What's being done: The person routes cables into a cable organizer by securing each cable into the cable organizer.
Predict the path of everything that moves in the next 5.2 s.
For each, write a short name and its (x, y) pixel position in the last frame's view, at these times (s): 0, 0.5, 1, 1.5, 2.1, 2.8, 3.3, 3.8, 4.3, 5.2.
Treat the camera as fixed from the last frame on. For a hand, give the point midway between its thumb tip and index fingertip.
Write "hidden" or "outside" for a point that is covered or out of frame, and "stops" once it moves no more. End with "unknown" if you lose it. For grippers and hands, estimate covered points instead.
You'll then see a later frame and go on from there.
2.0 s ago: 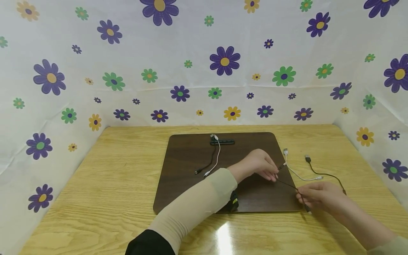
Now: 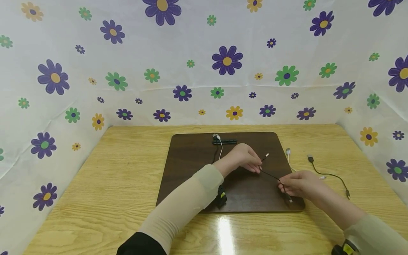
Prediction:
short black USB cable: (270, 175) (263, 172) (257, 169) (252, 167) (245, 163) (239, 158) (236, 155) (233, 151) (230, 149) (231, 148)
left hand: (252, 162) (245, 160) (240, 159) (235, 157) (229, 153) (224, 148) (221, 145) (219, 140) stops
right hand: (267, 179) (261, 175) (255, 173) (250, 170) (244, 165) (238, 160) (235, 158) (232, 155) (229, 153) (228, 152)

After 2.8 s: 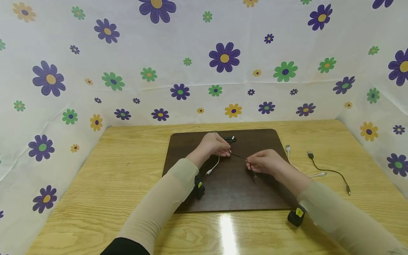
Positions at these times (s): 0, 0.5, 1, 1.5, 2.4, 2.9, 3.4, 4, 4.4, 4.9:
short black USB cable: (238, 157) (235, 153) (232, 149) (229, 147) stops
left hand: (223, 146) (220, 143) (218, 138) (217, 136) (217, 137) (216, 138) (217, 138) (217, 138) (218, 138) (214, 136)
right hand: (237, 158) (235, 156) (231, 153) (228, 152) (227, 150) stops

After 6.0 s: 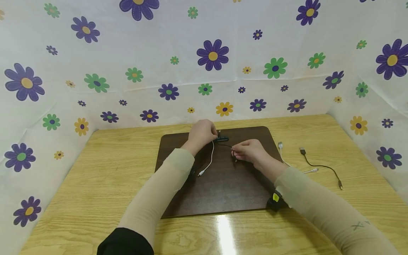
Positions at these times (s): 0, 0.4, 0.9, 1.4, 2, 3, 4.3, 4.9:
short black USB cable: (223, 145) (224, 145) (224, 146) (222, 147) (221, 147) (221, 147) (223, 159) (223, 159)
left hand: (209, 136) (210, 136) (209, 136) (207, 136) (207, 138) (209, 138) (209, 145) (218, 149)
right hand: (224, 147) (225, 146) (224, 147) (221, 148) (221, 147) (219, 151) (221, 156) (229, 160)

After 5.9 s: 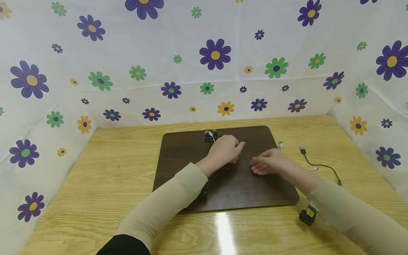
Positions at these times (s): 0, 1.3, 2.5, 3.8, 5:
short white USB cable: (281, 152) (281, 152) (281, 152) (293, 163) (288, 164)
left hand: (233, 149) (248, 153) (263, 155) (267, 153) (268, 156)
right hand: (242, 159) (261, 159) (280, 160) (284, 167) (278, 167)

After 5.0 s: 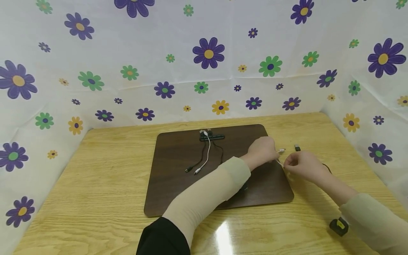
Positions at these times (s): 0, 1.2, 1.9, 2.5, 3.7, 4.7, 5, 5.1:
short white USB cable: (280, 164) (272, 159) (270, 158) (266, 156) (253, 153) (237, 146) (233, 145) (232, 145)
left hand: (263, 155) (260, 151) (256, 143) (248, 144) (232, 140) (219, 136) (216, 133) (216, 133)
right hand: (273, 165) (269, 163) (265, 163) (262, 163) (249, 158) (236, 151) (232, 150) (231, 149)

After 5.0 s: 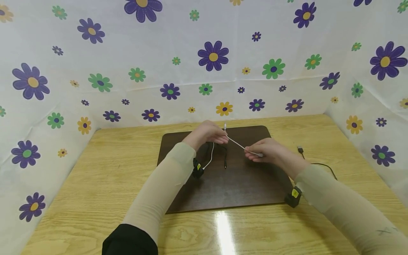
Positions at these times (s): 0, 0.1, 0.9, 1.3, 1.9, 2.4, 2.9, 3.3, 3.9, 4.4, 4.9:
short white USB cable: (237, 144) (237, 144) (230, 144) (228, 145) stops
left hand: (220, 134) (219, 134) (213, 135) stops
right hand: (235, 150) (235, 150) (227, 149) stops

